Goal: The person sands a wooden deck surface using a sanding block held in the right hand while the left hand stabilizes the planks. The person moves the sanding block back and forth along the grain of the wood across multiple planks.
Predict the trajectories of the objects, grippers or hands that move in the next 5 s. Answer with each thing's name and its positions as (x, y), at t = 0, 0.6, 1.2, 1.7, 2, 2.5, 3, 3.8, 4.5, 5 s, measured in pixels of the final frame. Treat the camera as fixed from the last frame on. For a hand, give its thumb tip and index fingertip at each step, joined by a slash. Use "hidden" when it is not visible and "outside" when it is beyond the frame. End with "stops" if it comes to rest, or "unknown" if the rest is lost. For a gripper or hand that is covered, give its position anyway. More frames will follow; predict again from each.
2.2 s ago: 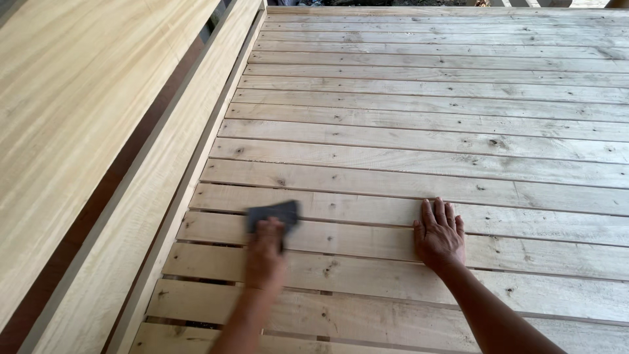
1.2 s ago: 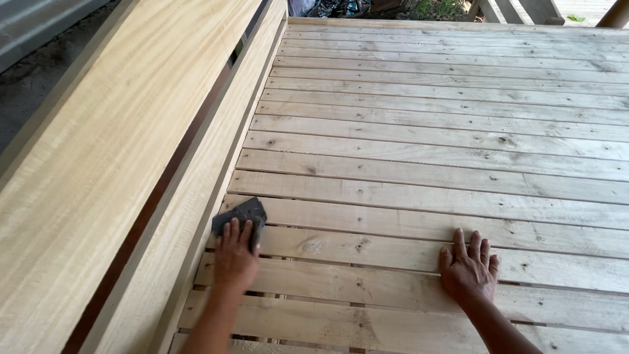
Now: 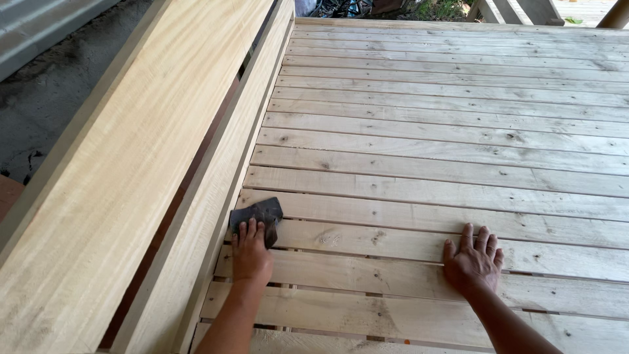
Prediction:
dark gray sandpaper sheet: (257, 218) (248, 224) (245, 223) (254, 228) (349, 240) (309, 222) (327, 236) (334, 226) (332, 221) (328, 217)
left hand: (265, 244)/(261, 215) (252, 245)/(251, 220) (253, 246)/(243, 221) (257, 252)/(256, 229) (350, 266)/(346, 240) (317, 243)/(312, 220) (319, 261)/(323, 238) (332, 260)/(333, 232) (328, 248)/(329, 227) (325, 246)/(327, 224)
right hand: (449, 239)/(472, 221) (439, 239)/(463, 221) (438, 236)/(463, 219) (438, 235)/(463, 216) (437, 234)/(462, 215) (437, 236)/(463, 218) (439, 242)/(464, 222) stops

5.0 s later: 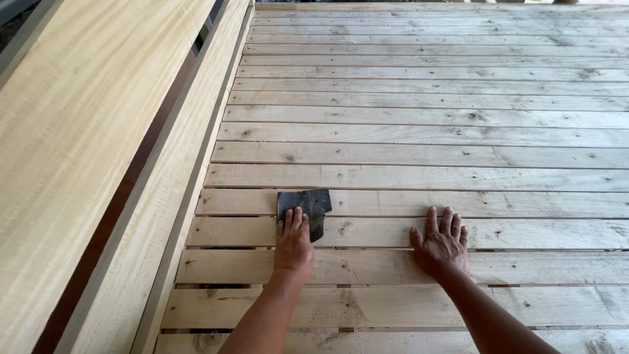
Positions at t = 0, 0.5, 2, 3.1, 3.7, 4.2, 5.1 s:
dark gray sandpaper sheet: (303, 209) (230, 216) (248, 214) (220, 225) (210, 233) (257, 227) (364, 240)
left hand: (301, 238)/(302, 216) (235, 241)/(235, 220) (245, 250)/(246, 222) (218, 253)/(220, 227) (221, 261)/(210, 235) (246, 259)/(258, 231) (352, 261)/(368, 248)
right hand: (412, 227)/(435, 205) (413, 228)/(435, 206) (419, 231)/(432, 207) (428, 229)/(442, 205) (434, 232)/(454, 207) (456, 247)/(478, 222) (464, 257)/(487, 233)

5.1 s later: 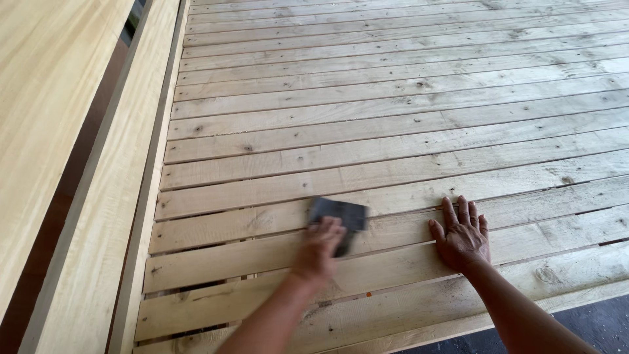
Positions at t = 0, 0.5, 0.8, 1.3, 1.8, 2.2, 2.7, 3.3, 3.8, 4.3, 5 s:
dark gray sandpaper sheet: (336, 219) (220, 206) (361, 210) (327, 200) (345, 198) (307, 207) (292, 210) (319, 207) (253, 216) (246, 216) (273, 208)
left hand: (328, 240)/(341, 226) (229, 234)/(232, 209) (347, 230)/(363, 212) (327, 220)/(330, 212) (338, 215)/(344, 210) (314, 231)/(308, 227) (296, 231)/(294, 225) (318, 229)/(319, 225) (250, 241)/(251, 229) (247, 242)/(249, 235) (266, 234)/(275, 231)
right hand: (430, 219)/(447, 193) (431, 220)/(447, 195) (424, 221)/(441, 196) (415, 221)/(432, 195) (406, 215)/(421, 190) (409, 215)/(420, 191) (416, 214)/(427, 189) (389, 209)/(405, 186) (391, 209)/(407, 185) (393, 206)/(408, 182) (394, 204)/(408, 181)

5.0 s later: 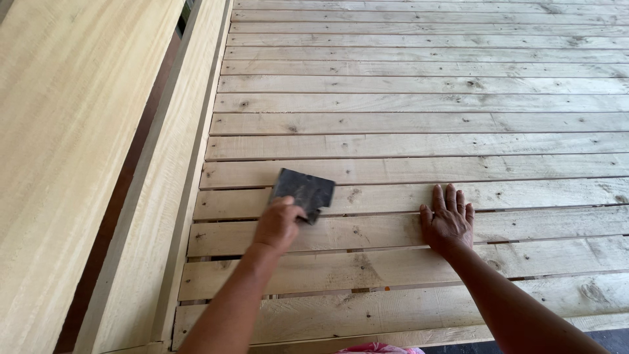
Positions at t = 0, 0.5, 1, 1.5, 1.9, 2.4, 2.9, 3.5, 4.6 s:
dark gray sandpaper sheet: (302, 194) (305, 194) (328, 196) (307, 199) (250, 197) (259, 190) (274, 186) (257, 197) (298, 205)
left hand: (292, 219)/(301, 216) (301, 221)/(304, 218) (322, 222)/(327, 218) (303, 223)/(306, 217) (245, 225)/(247, 218) (261, 213)/(265, 208) (280, 210)/(285, 187) (271, 210)/(273, 185) (324, 215)/(306, 196)
right hand: (423, 204)/(440, 183) (423, 204)/(440, 182) (422, 205)/(440, 184) (419, 208)/(438, 187) (419, 207)/(437, 187) (418, 206)/(436, 185) (414, 207)/(433, 186) (437, 209)/(446, 185) (442, 206)/(446, 181)

